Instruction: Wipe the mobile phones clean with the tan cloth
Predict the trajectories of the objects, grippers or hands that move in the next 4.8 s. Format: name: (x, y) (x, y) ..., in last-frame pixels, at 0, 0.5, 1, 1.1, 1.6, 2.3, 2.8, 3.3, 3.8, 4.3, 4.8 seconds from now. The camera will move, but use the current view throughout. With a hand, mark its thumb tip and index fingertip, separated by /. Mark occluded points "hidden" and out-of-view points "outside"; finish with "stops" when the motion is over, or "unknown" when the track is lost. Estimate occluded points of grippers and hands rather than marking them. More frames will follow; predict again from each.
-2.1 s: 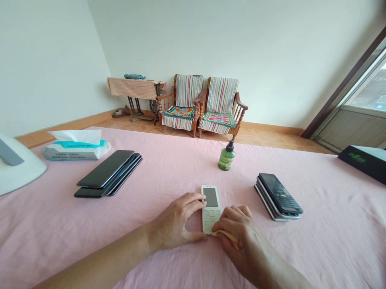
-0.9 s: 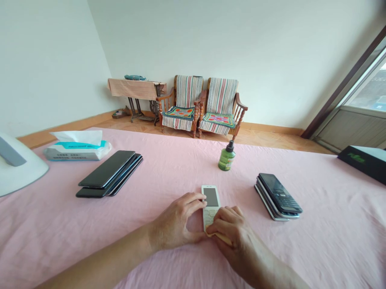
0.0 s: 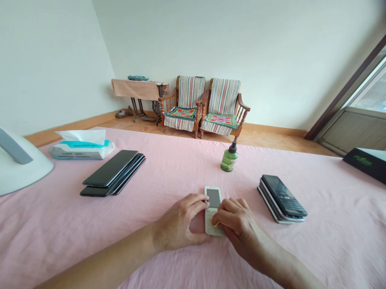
tan cloth: (215, 223) (215, 229) (215, 223) (215, 234) (224, 220) (222, 228) (222, 228) (228, 213) (227, 219) (227, 210) (210, 220)
right hand: (219, 221)/(216, 232) (218, 221)/(214, 233) (219, 219)/(214, 230) (220, 226)/(216, 239) (228, 217)/(222, 226) (226, 221)/(223, 233) (227, 225)/(223, 236) (231, 211)/(224, 217) (231, 219)/(226, 228) (225, 208)/(219, 214) (215, 214)/(207, 222)

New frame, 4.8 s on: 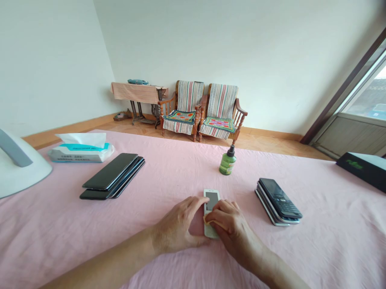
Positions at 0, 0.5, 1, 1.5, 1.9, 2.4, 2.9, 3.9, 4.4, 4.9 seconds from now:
white and green keypad phone: (210, 210) (213, 211) (213, 211) (207, 206) (205, 197) (206, 206) (207, 205) (207, 205) (206, 204) (205, 201)
tan cloth: (209, 222) (229, 221) (237, 229) (231, 231) (231, 223) (229, 200) (227, 197) (225, 203) (230, 210) (227, 213)
left hand: (209, 244)/(213, 205) (208, 243)/(213, 206) (206, 238)/(216, 217) (200, 227)/(208, 219) (195, 212)/(199, 214) (196, 217)/(198, 223) (197, 217)/(201, 221) (197, 218)/(200, 221) (192, 215)/(197, 218) (193, 210)/(202, 202)
right hand: (214, 216)/(206, 224) (219, 219)/(211, 226) (221, 207)/(219, 212) (221, 210)/(216, 214) (219, 203)/(217, 209) (220, 195)/(213, 194) (222, 196)/(214, 194) (220, 201)/(212, 199) (226, 195)/(220, 193) (226, 197)/(219, 200)

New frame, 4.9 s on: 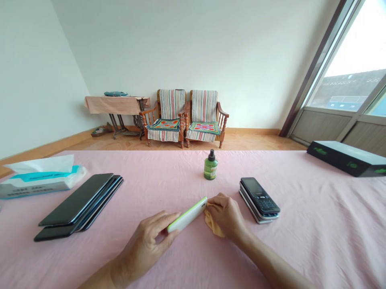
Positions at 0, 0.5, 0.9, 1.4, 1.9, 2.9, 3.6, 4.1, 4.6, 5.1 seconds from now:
white and green keypad phone: (188, 216) (187, 215) (187, 219) (187, 218) (188, 219) (189, 216) (188, 219) (188, 220) (195, 230) (207, 253)
tan cloth: (212, 223) (211, 223) (200, 207) (204, 216) (209, 219) (186, 226) (209, 224) (209, 228) (215, 223) (214, 222)
left hand: (175, 228)/(184, 218) (175, 225)/(183, 212) (180, 232)/(185, 214) (180, 232)/(186, 214) (181, 234)/(187, 218) (182, 234)/(188, 217) (181, 233)/(187, 213) (182, 231)/(186, 211) (180, 242)/(189, 217) outside/(207, 259)
right hand: (210, 205)/(204, 210) (210, 203)/(204, 206) (203, 207)/(196, 206) (203, 205)/(196, 205) (207, 201)/(202, 200) (191, 226)/(183, 229) (210, 211)/(203, 212) (204, 210)/(202, 210) (207, 203)/(209, 206) (206, 203)/(207, 204)

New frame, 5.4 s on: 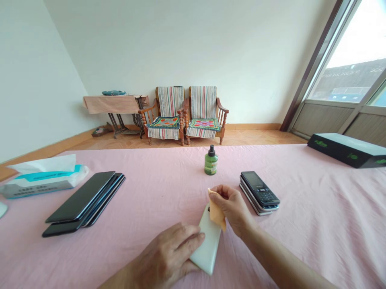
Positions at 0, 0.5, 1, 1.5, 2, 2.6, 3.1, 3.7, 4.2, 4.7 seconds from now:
white and green keypad phone: (207, 239) (192, 212) (193, 216) (191, 217) (192, 216) (196, 210) (197, 209) (193, 215) (195, 221) (188, 214)
tan cloth: (217, 212) (221, 206) (216, 208) (205, 201) (206, 201) (187, 219) (182, 226) (204, 238) (209, 232) (211, 224)
left hand: (202, 263)/(209, 239) (182, 225)/(188, 220) (183, 233)/(193, 230) (183, 231)/(188, 235) (184, 232)/(188, 236) (183, 232)/(190, 234) (184, 234)/(186, 239) (183, 235)/(191, 224) (185, 240)/(202, 228) (179, 225)/(188, 218)
right hand: (208, 192)/(212, 196) (214, 186)/(216, 190) (215, 198)/(209, 199) (208, 205)/(200, 206) (208, 203)/(200, 204) (195, 223)/(184, 225) (192, 229)/(181, 234) (202, 219)/(194, 222) (202, 210)/(202, 212) (207, 202)/(207, 205)

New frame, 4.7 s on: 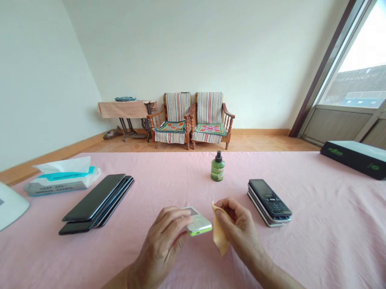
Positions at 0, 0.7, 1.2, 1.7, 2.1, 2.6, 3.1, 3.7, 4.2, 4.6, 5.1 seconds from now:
tan cloth: (220, 232) (191, 228) (196, 228) (194, 231) (196, 231) (193, 235) (198, 229) (202, 220) (203, 218) (201, 222) (193, 232)
left hand: (187, 231)/(196, 225) (186, 230)/(193, 223) (186, 229)/(193, 223) (186, 231)/(193, 224) (187, 231)/(194, 224) (186, 232)/(194, 225) (187, 230)/(194, 224) (186, 226)/(191, 219) (186, 227)/(191, 220) stops
right hand: (215, 209)/(215, 212) (202, 242)/(189, 232) (205, 239)/(189, 233) (206, 241)/(191, 236) (206, 239)/(192, 237) (205, 242)/(191, 241) (207, 239)/(193, 235) (214, 226)/(202, 223) (212, 229)/(200, 224) (210, 231)/(198, 226) (201, 243)/(187, 237)

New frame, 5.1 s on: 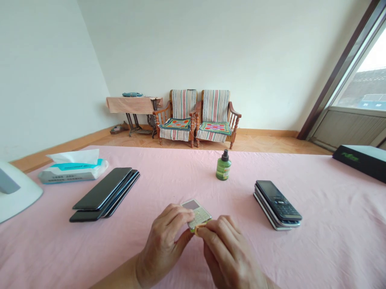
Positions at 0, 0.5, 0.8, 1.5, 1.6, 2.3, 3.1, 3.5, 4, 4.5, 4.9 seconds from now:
white and green keypad phone: (197, 214) (198, 213) (198, 214) (198, 214) (197, 214) (197, 215) (197, 214) (196, 214) (197, 216) (194, 221) (198, 216)
tan cloth: (199, 229) (197, 229) (198, 229) (194, 234) (199, 235) (198, 230) (200, 229) (200, 229) (219, 243) (215, 242) (218, 241)
left hand: (194, 224)/(197, 220) (194, 225)/(197, 220) (195, 226)/(197, 222) (193, 226)/(197, 222) (193, 225)/(197, 222) (193, 225)/(197, 222) (193, 225)/(197, 221) (194, 225)/(198, 223) (194, 226)/(196, 221) (190, 230)/(194, 221) (189, 216)/(188, 201)
right hand: (207, 240)/(193, 233) (206, 242)/(194, 234) (207, 241)/(195, 233) (203, 243)/(192, 241) (207, 240)/(193, 236) (207, 243)/(193, 235) (209, 243)/(194, 234) (209, 241)/(195, 233) (217, 218)/(210, 223) (215, 221)/(208, 221) (214, 216)/(209, 219)

